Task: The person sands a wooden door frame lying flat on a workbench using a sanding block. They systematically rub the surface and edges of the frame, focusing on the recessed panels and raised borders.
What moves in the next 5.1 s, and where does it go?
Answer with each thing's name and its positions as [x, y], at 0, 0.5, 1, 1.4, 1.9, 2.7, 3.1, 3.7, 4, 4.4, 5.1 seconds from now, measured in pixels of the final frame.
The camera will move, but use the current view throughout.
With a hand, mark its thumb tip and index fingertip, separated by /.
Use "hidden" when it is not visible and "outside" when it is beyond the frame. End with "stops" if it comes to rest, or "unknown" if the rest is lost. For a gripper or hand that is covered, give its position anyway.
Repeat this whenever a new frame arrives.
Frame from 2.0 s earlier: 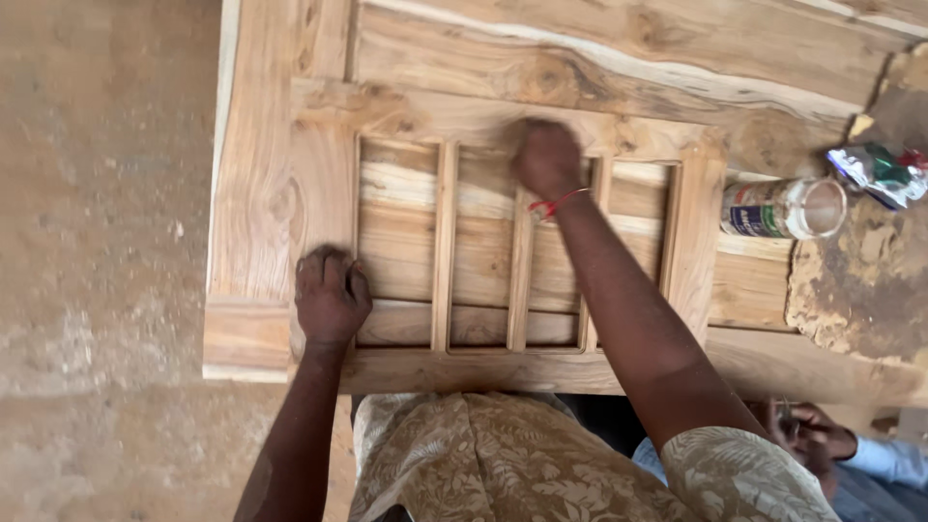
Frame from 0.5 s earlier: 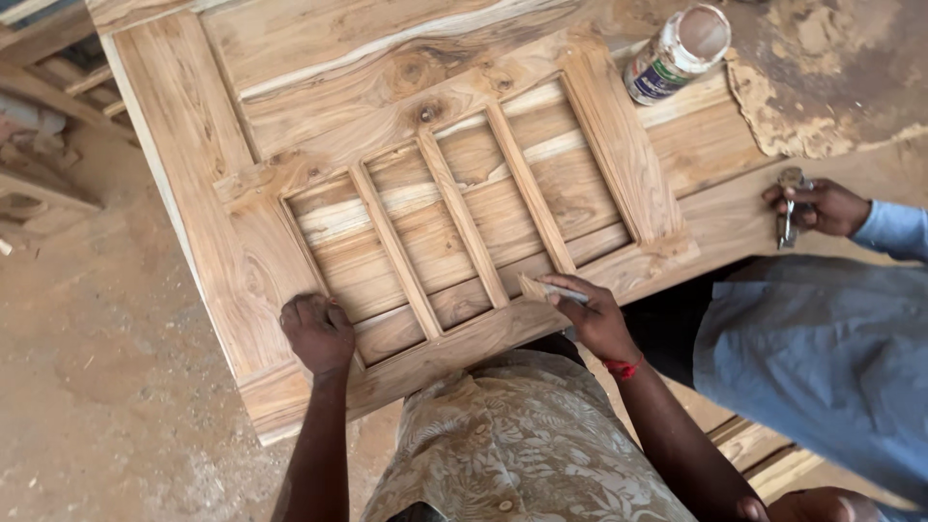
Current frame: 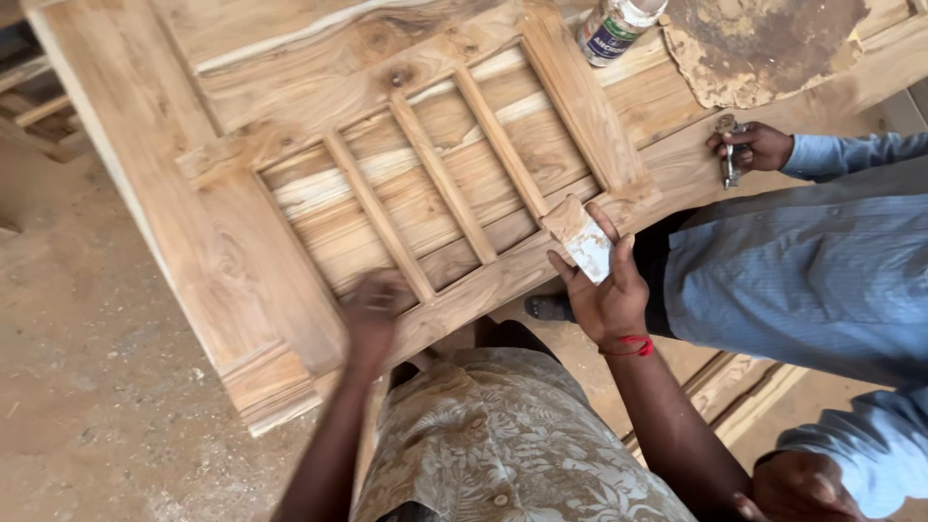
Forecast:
putty-covered metal scraper blade: [579, 239] [481, 291] [448, 349] [458, 357] [448, 348] [469, 306] [487, 271] [509, 254] stops
left hand: [398, 288]/[402, 275] [485, 330]/[483, 310] [432, 403]/[444, 359] [443, 390]/[449, 370] [437, 369]/[445, 373] [465, 312]/[470, 320] [493, 285]/[503, 284] [523, 267]/[532, 269] [520, 269]/[528, 264] stops
right hand: [631, 238]/[591, 208] [504, 293]/[505, 251] [492, 331]/[446, 340] [484, 345]/[435, 344] [499, 338]/[451, 337] [543, 282]/[498, 274] [561, 29]/[513, 34] [547, 6]/[512, 34] [552, 12]/[512, 31] [540, 26]/[509, 41] [531, 34]/[514, 40]

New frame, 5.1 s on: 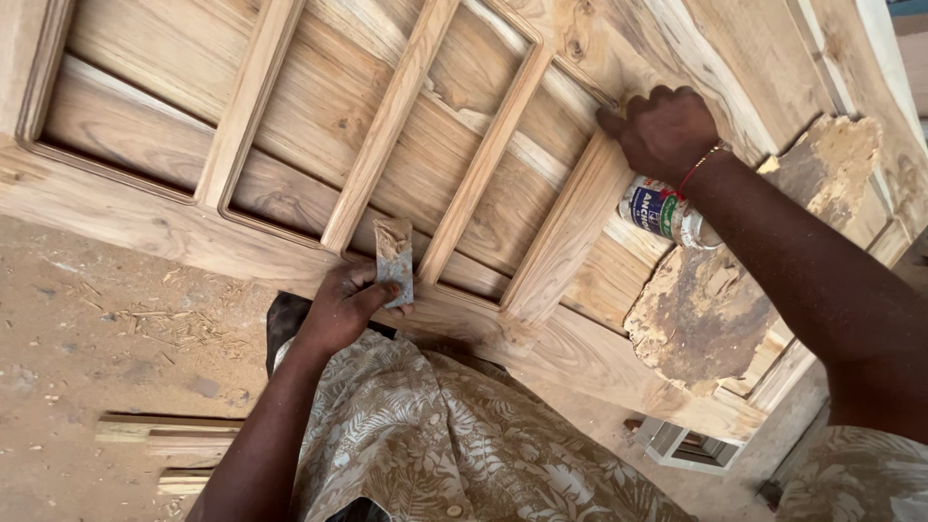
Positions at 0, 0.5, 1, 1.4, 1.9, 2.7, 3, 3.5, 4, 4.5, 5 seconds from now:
putty-covered metal scraper blade: [393, 262] [391, 260] [388, 265] [385, 259] [410, 226] [360, 286] [445, 277] [446, 279] [441, 280] [392, 270] [378, 241]
left hand: [391, 287]/[404, 290] [387, 289]/[403, 292] [385, 292]/[399, 299] [377, 290]/[390, 294] [417, 238]/[418, 242] [363, 308]/[375, 302] [441, 298]/[450, 297] [443, 300]/[453, 299] [437, 303]/[446, 301] [382, 314]/[388, 305] [396, 297]/[400, 287]
right hand: [626, 130]/[610, 112] [647, 128]/[609, 105] [640, 130]/[608, 102] [622, 141]/[611, 100] [265, 126]/[208, 74] [506, 324]/[487, 271] [548, 359]/[541, 311] [552, 346]/[546, 308] [541, 339]/[532, 302] [510, 344]/[511, 331] [504, 345]/[497, 316]

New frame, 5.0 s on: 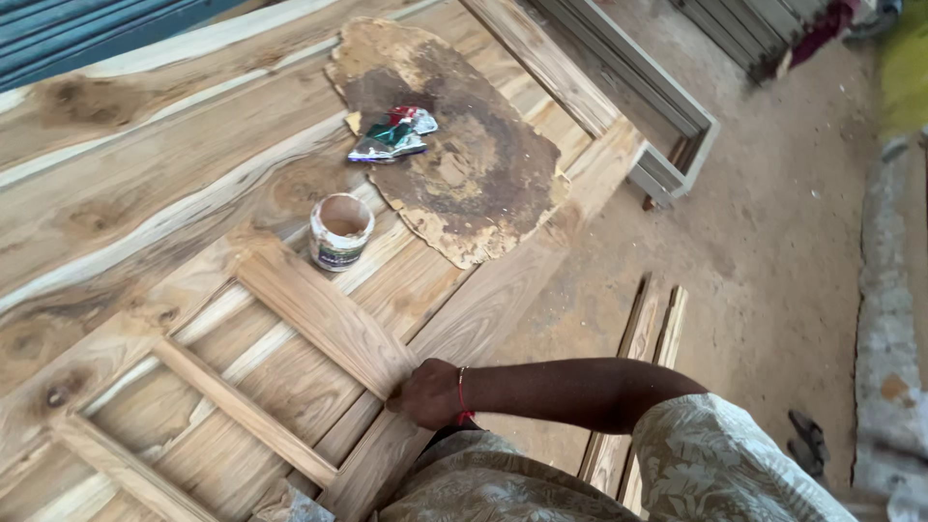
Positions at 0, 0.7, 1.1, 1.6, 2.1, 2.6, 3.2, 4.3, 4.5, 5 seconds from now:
small slatted wooden frame: [145, 486] [145, 486] [145, 486] [145, 486] [145, 486] [145, 486] [145, 486] [145, 486] [145, 486] [170, 473]
putty-covered metal scraper blade: [290, 506] [285, 504] [316, 455] [424, 397] [501, 354] [516, 327] [558, 345] [543, 380] [542, 383] [582, 375]
left hand: [353, 499]/[351, 486] [311, 493]/[319, 476] [335, 472]/[341, 452] [365, 474]/[361, 465] [283, 488]/[244, 472] [319, 516]/[274, 466] [306, 504]/[250, 465] [314, 519]/[263, 467] [313, 517]/[265, 467] outside/[292, 447]
right hand: [423, 413]/[399, 407] [423, 421]/[392, 408] [392, 459]/[378, 435] [429, 409]/[433, 406] [504, 373]/[508, 375] [532, 344]/[525, 348] [556, 355]/[565, 349] [549, 385]/[554, 374] [551, 387]/[554, 377] [581, 383]/[578, 370]

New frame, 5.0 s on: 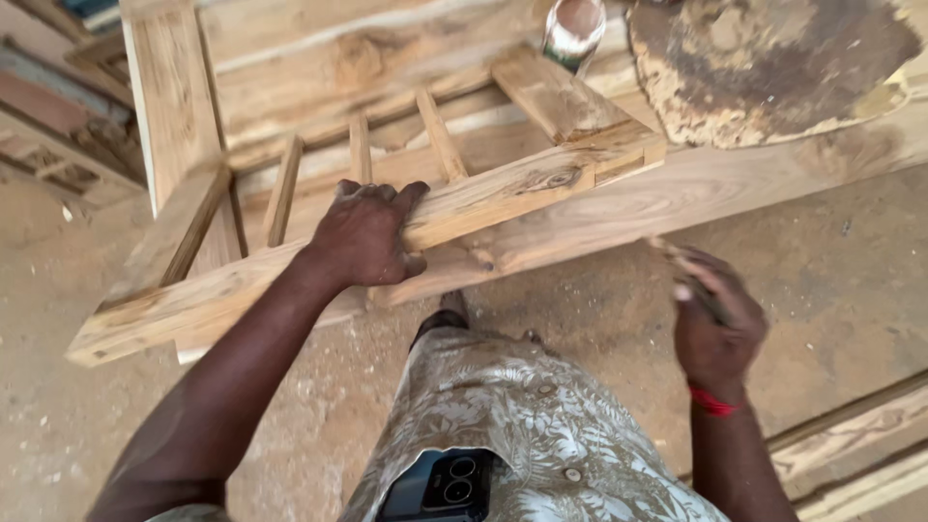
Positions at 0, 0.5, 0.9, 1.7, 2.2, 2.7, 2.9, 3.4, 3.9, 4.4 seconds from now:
small slatted wooden frame: [362, 174] [354, 155] [353, 153] [339, 155] [319, 124] [312, 205] [325, 219] [357, 231] [344, 199] [357, 240]
putty-covered metal scraper blade: [684, 271] [552, 174] [550, 158] [703, 178] [817, 192] [718, 311] [679, 340] [669, 322] [629, 229] [581, 266]
left hand: [416, 269]/[417, 191] [400, 249]/[416, 169] [397, 248]/[414, 168] [398, 256]/[416, 172] [381, 172]/[373, 112] [295, 103]/[298, 80] [351, 120]/[347, 95] [359, 131]/[359, 127] [437, 266]/[436, 264] [437, 284]/[438, 276]
right hand: [681, 282]/[680, 261] [571, 228]/[544, 189] [573, 205]/[555, 161] [570, 127]/[541, 147] [839, 213]/[830, 174] [709, 324]/[716, 299] [680, 345]/[684, 325] [666, 328]/[665, 306] [634, 231]/[626, 220] [581, 272]/[571, 258]

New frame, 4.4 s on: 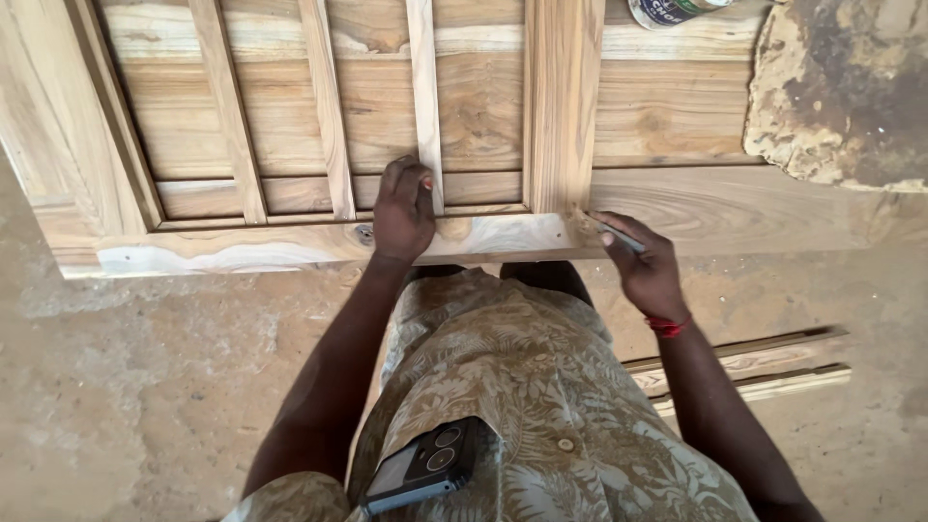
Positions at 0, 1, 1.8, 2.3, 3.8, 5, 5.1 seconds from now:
putty-covered metal scraper blade: [606, 229] [575, 203] [586, 218] [604, 211] outside outside outside
left hand: [424, 183]/[429, 173] [428, 188]/[426, 175] [432, 188]/[428, 176] [430, 187]/[427, 181] [432, 181]/[427, 169] [448, 189]/[439, 170] [447, 188]/[439, 171]
right hand: [603, 236]/[598, 214] [595, 227]/[568, 196] [619, 241]/[581, 214] [641, 229]/[603, 209] outside outside outside

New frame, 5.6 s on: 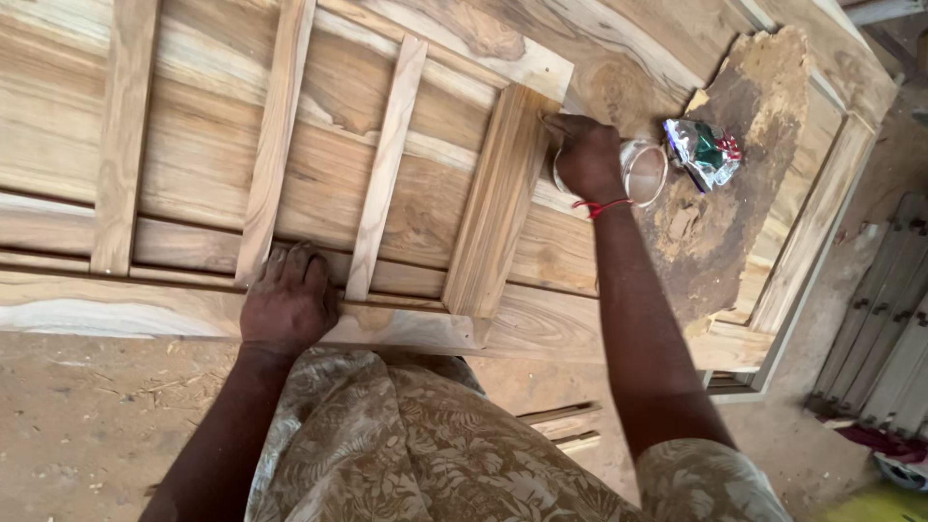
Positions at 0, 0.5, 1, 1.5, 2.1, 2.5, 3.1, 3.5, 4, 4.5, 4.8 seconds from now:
putty-covered metal scraper blade: [551, 125] [558, 104] [504, 111] [345, 51] outside [209, 5] outside [277, 3] [207, 10] [239, 11] [261, 12]
left hand: [327, 285]/[320, 264] [330, 291]/[322, 270] [335, 291]/[327, 268] [253, 282]/[259, 260] outside outside outside outside outside outside outside
right hand: [564, 138]/[551, 118] [571, 122]/[556, 101] [506, 125]/[493, 94] [360, 46]/[360, 34] [243, 39]/outside [253, 42]/outside [263, 60]/[225, 5] [300, 28]/outside [236, 32]/outside [267, 68]/[232, 9] [300, 51]/[258, 10]

